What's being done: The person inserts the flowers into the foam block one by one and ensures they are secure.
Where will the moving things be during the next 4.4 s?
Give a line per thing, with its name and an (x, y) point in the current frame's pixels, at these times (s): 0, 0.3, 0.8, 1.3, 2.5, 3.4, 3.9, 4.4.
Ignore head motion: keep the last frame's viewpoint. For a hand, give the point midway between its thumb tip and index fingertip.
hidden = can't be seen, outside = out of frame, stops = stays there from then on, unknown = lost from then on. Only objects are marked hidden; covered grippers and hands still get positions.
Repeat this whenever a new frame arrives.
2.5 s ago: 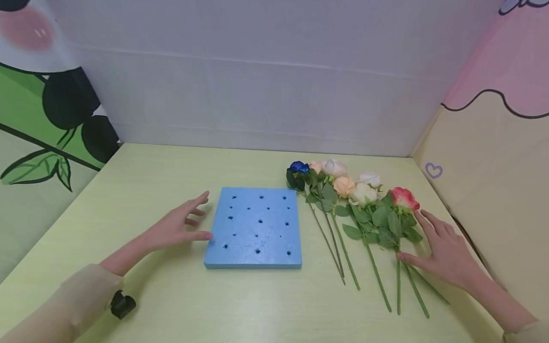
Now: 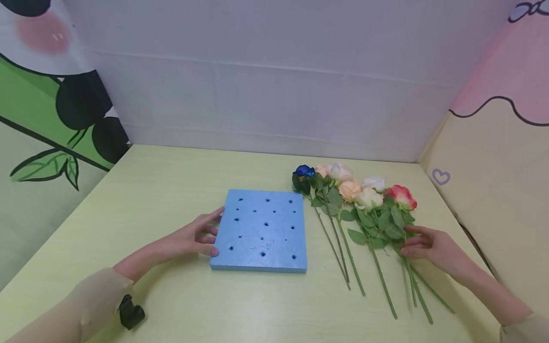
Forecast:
red rose: (397, 222) (397, 208) (387, 165) (355, 140) (278, 137) (249, 140) (241, 140) (235, 146)
right hand: (394, 238) (394, 223) (375, 191) (346, 168) (274, 170) (237, 171) (230, 173) (226, 176)

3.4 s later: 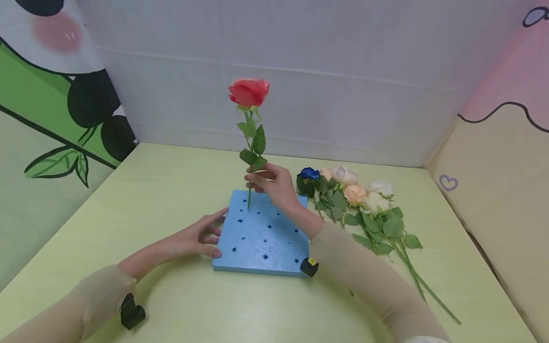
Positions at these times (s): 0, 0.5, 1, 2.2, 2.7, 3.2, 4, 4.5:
red rose: (254, 142) (246, 142) (241, 147) (235, 152) stops
left hand: (218, 228) (219, 228) (219, 228) (218, 228) (217, 231) (216, 236) (215, 241) (211, 246)
right hand: (241, 173) (234, 174) (231, 177) (228, 189) (230, 192) stops

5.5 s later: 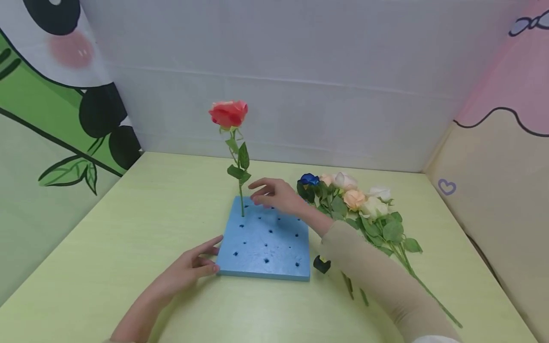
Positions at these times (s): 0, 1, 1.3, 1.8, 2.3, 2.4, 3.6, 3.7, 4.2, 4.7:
right hand: (244, 194) (332, 192) (354, 198) (388, 217) (397, 241) (397, 244) (398, 264) (399, 264) (400, 258) (403, 258)

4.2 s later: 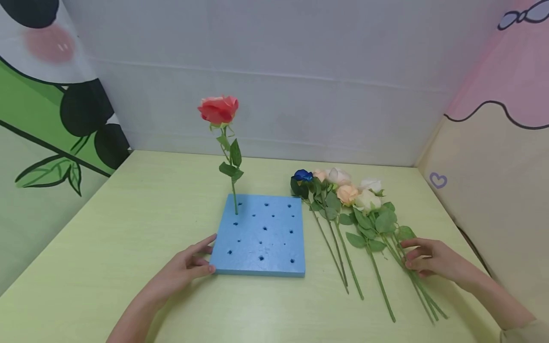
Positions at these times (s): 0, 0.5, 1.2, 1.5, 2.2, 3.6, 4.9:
white rose: (387, 223) (389, 222) (405, 196) (392, 177) (351, 156) (293, 125) (263, 125)
right hand: (394, 252) (397, 252) (400, 231) (388, 214) (348, 199) (288, 172) (253, 174)

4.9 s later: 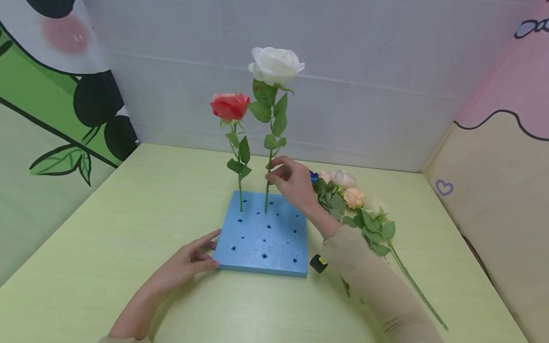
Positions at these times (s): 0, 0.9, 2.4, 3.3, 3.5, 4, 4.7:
white rose: (273, 124) (266, 126) (263, 133) stops
right hand: (260, 172) (253, 174) (251, 182) (249, 183) (248, 183) (248, 184) (257, 181)

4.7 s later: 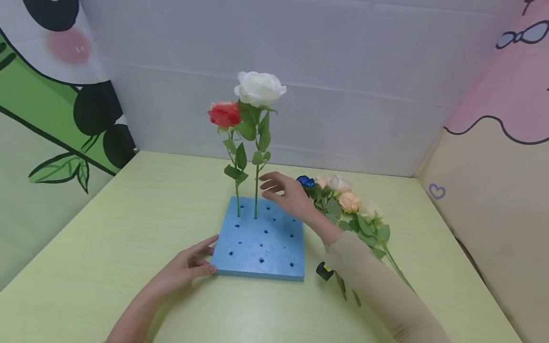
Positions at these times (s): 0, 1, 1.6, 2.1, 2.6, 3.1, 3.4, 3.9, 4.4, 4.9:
right hand: (254, 186) (285, 194) (323, 198) (345, 211) (364, 221) (374, 235) (379, 245) (383, 257) stops

